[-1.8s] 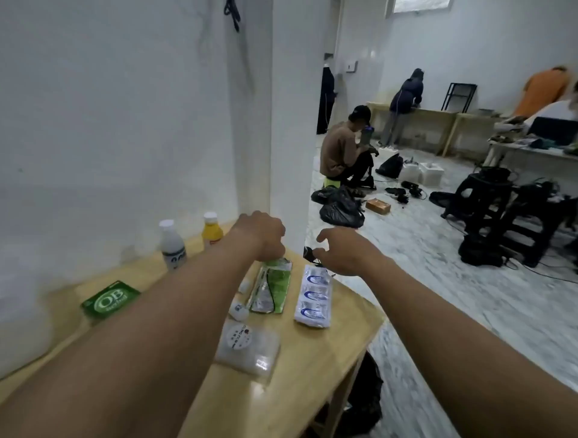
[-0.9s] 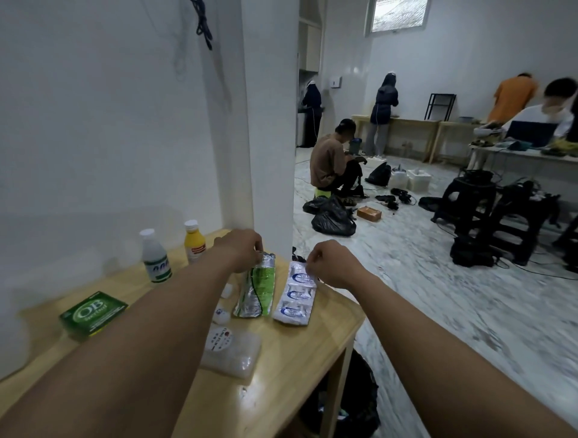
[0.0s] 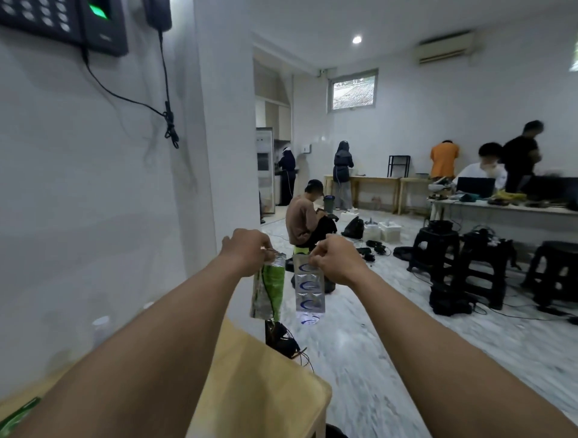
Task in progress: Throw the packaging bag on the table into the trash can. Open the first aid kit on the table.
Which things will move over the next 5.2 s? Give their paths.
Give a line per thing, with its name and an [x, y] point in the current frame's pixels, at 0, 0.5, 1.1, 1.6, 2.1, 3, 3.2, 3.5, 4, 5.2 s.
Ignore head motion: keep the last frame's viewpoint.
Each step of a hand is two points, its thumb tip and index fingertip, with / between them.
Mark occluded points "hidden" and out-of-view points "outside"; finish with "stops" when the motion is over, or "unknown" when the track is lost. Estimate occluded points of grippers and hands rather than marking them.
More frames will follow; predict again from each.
green and silver foil packet: [268, 287] [297, 310] [307, 374] [318, 424] [318, 424] hidden hidden hidden hidden hidden
silver and blue medicine strip: [309, 287] [334, 321] [340, 404] outside outside hidden hidden hidden hidden hidden
left hand: [272, 251]/[270, 248] [304, 282]/[301, 281] [315, 352]/[315, 350] [309, 370]/[310, 367] [305, 318]/[300, 310] outside outside outside outside outside
right hand: [313, 258]/[311, 263] [339, 295]/[337, 300] [346, 379]/[342, 384] [345, 401]/[343, 399] [327, 328]/[330, 316] [44, 346]/[59, 305] outside outside outside outside

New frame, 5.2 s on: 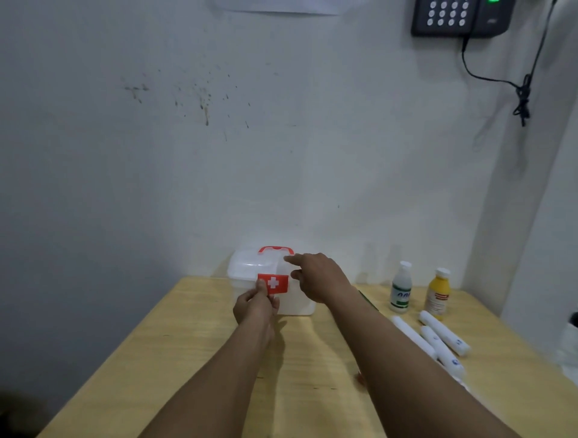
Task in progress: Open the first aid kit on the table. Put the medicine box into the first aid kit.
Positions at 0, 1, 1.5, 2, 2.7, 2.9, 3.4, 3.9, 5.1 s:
green and yellow medicine box: [368, 301] [368, 301] [368, 301] [368, 301] [368, 301] [368, 301] [368, 301] [368, 301] [357, 318]
left hand: [263, 280]/[265, 289] [259, 267]/[261, 268] [257, 262]/[229, 254] [253, 260]/[224, 252] [223, 236]/[220, 234] [227, 229]/[229, 228] [233, 233]/[230, 225] [235, 251]/[229, 226] [294, 293]/[286, 273]
right hand: [297, 271]/[286, 251] [300, 279]/[303, 249] [302, 279]/[320, 254] [298, 278]/[313, 270] [307, 232]/[323, 235] [310, 220]/[324, 229] [306, 263]/[321, 243] [313, 271]/[318, 249] [352, 319]/[363, 306]

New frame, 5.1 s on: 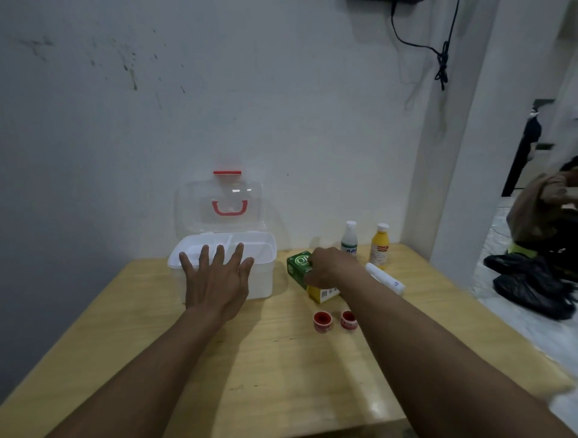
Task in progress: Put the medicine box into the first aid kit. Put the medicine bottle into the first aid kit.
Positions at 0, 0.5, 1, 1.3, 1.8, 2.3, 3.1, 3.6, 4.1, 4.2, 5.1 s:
green and yellow medicine box: [310, 275] [285, 225] [261, 236] [254, 247] [246, 254] [243, 257] [235, 259] stops
left hand: [248, 258]/[239, 241] [222, 244]/[214, 227] [215, 251]/[210, 236] [215, 251]/[209, 236] [218, 252]/[211, 236] [216, 252]/[210, 236] [214, 251]/[207, 237] [202, 251]/[195, 237] [204, 251]/[197, 236] [204, 249]/[199, 234] [254, 267]/[238, 242]
right hand: [305, 277]/[315, 264] [282, 228]/[299, 219] [255, 233]/[268, 223] [246, 246]/[254, 226] [239, 255]/[246, 234] [235, 241]/[238, 243] [211, 228]/[223, 236] [214, 220]/[229, 227] [217, 221]/[229, 225] [218, 217]/[231, 222] [346, 296]/[347, 283]

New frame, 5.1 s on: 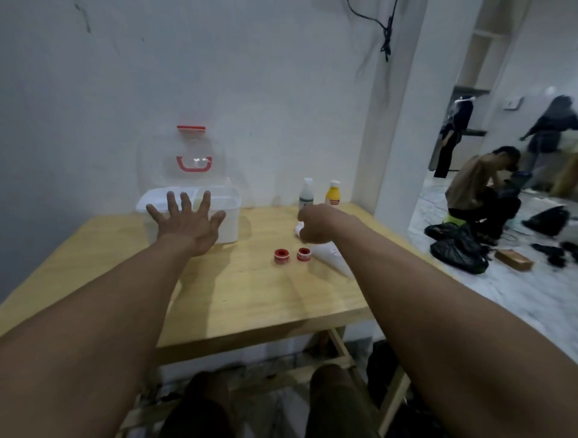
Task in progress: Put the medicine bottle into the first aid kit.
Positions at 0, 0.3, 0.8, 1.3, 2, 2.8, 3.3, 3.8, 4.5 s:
clear plastic medicine bottle: [331, 256] [336, 260] [332, 233] [242, 183] [223, 198] [226, 201] [223, 205] hidden hidden
left hand: [221, 210]/[205, 190] [222, 212]/[206, 191] [220, 209]/[207, 191] [187, 201]/[180, 187] [173, 198]/[172, 186] stops
right hand: [301, 230]/[303, 224] [329, 260]/[325, 230] [328, 245]/[335, 218] [246, 197]/[249, 180] [226, 205]/[228, 191] [219, 207]/[227, 209] [198, 194]/[215, 198] [176, 180]/[195, 193] [163, 166]/[183, 175]

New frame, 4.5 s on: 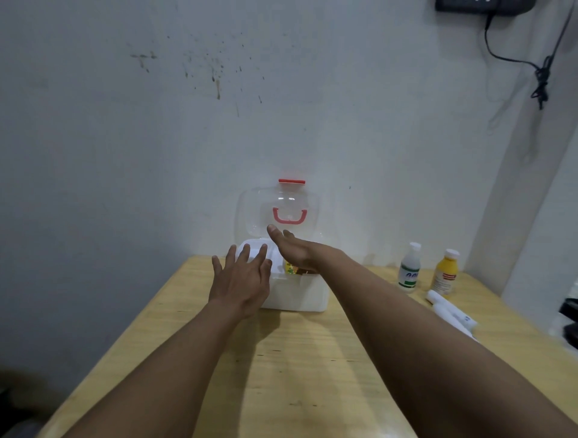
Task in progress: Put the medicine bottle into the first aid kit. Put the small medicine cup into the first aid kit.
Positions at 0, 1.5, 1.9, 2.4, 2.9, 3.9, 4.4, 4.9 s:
small red and white cup: [382, 347] [382, 347] [382, 347] [382, 347] [382, 347] [382, 347] [379, 345] [316, 266]
small red and white cup: [416, 356] [416, 356] [416, 356] [416, 356] [416, 356] [416, 356] [416, 352] [368, 272]
left hand: [267, 259]/[265, 242] [265, 260]/[253, 242] [263, 260]/[253, 244] [263, 259]/[254, 245] [262, 259]/[258, 246] [388, 332]/[383, 303] [391, 350]/[383, 337] [326, 269]/[318, 257]
right hand: [263, 225]/[277, 229] [266, 232]/[279, 236] [267, 230]/[277, 239] [265, 228]/[275, 238] [272, 231]/[278, 240] [417, 308]/[394, 292] [407, 351]/[404, 334] [365, 275]/[363, 267]

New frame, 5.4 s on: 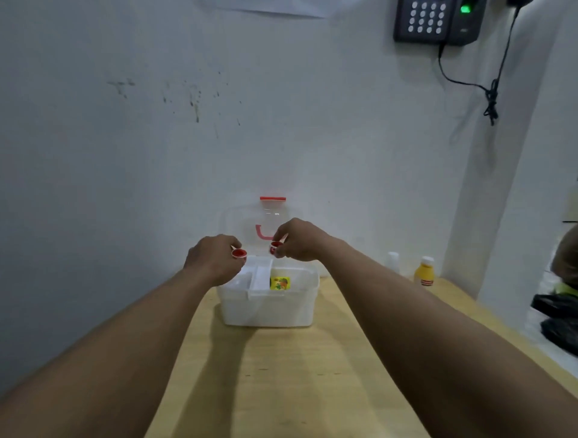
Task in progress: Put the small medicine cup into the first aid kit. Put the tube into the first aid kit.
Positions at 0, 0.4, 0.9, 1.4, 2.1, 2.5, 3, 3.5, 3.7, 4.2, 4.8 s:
small red and white cup: [239, 256] [238, 263] [237, 269] [237, 268] [233, 269] [233, 269] [233, 269] [233, 269] [233, 269] hidden hidden
small red and white cup: [275, 247] [255, 252] [249, 260] [247, 267] stops
white tube: [393, 326] [393, 326] [393, 326] [393, 326] [393, 326] [393, 326] [396, 323] [372, 303] [352, 289] [262, 265] [232, 283]
white tube: [405, 322] [405, 322] [405, 322] [405, 322] [405, 322] [405, 322] [410, 323] [399, 307] [387, 284] [309, 259] [265, 274]
left hand: [245, 256]/[240, 246] [244, 265]/[238, 255] [240, 267]/[235, 258] [239, 266]/[233, 260] [317, 258]/[314, 245] [389, 304]/[377, 297] [393, 316]/[380, 315] [375, 306]/[355, 304] [357, 282]/[339, 278] [268, 253]/[250, 254] [245, 279]/[228, 278]
right hand: [273, 253]/[275, 245] [252, 257]/[254, 250] [245, 263]/[249, 257] [244, 266]/[245, 259] [343, 258]/[341, 253] [425, 296]/[414, 287] [415, 323]/[416, 324] [385, 298]/[407, 305] [372, 270]/[404, 285] [310, 263]/[317, 260] [261, 266]/[271, 267]

